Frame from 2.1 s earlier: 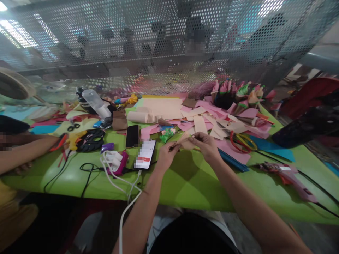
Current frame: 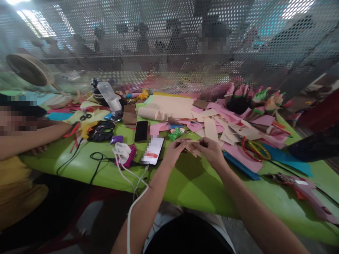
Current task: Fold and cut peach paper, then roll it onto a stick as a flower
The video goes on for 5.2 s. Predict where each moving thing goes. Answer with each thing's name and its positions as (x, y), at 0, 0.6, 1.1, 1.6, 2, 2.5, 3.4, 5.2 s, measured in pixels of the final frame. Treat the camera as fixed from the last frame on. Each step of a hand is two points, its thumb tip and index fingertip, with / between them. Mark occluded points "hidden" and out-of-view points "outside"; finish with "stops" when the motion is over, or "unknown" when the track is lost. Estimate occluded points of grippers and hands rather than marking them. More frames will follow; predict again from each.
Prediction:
peach paper piece: (191, 147) (197, 175) (199, 205) (199, 173) (195, 152) (195, 152) (198, 153) (199, 155)
pink hot glue gun: (303, 189) (303, 189) (303, 189) (303, 189) (303, 189) (317, 191) (241, 155) hidden
left hand: (188, 142)/(190, 140) (200, 168)/(200, 172) (207, 203)/(208, 208) (209, 169)/(207, 172) (199, 148)/(197, 145) (197, 150)/(192, 148) (192, 148)/(192, 151) (193, 150)/(194, 155)
right hand: (192, 143)/(195, 146) (190, 149)/(188, 148) (165, 159)/(159, 160) (209, 149)/(204, 147) (300, 181)/(303, 175) (313, 192)/(319, 194) (233, 167)/(232, 163) unknown

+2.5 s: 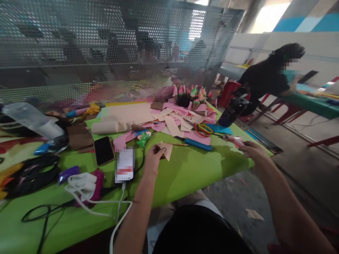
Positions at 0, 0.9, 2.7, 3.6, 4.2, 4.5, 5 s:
pink hot glue gun: (237, 143) (196, 138) hidden (188, 147) stops
right hand: (236, 145)/(239, 145) (195, 150)/(194, 147) unknown

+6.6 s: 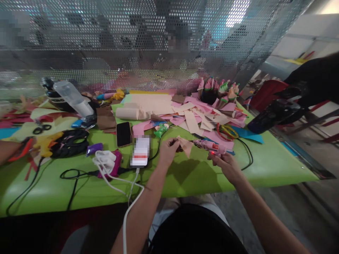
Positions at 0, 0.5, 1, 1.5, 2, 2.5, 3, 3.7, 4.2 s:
peach paper piece: (186, 146) (186, 146) (185, 145) (185, 145) (183, 143) (180, 138) (172, 136) (168, 136) (172, 137)
peach paper piece: hidden hidden hidden hidden hidden hidden (179, 142) (177, 142) (195, 135)
pink hot glue gun: (213, 147) (211, 148) (215, 148) (216, 148) (238, 147) (295, 153) (278, 154) stops
left hand: (182, 142)/(182, 143) (183, 142)/(183, 143) (181, 141)/(181, 143) (181, 141)/(181, 142) (179, 138)/(178, 141) (176, 135)/(173, 137) (166, 134)/(164, 136) (161, 133)/(160, 136) (166, 134)/(166, 136)
right hand: (208, 154)/(211, 161) (207, 154)/(209, 161) (210, 155)/(211, 161) (211, 154)/(212, 161) (232, 150)/(227, 155) (278, 152)/(282, 155) unknown

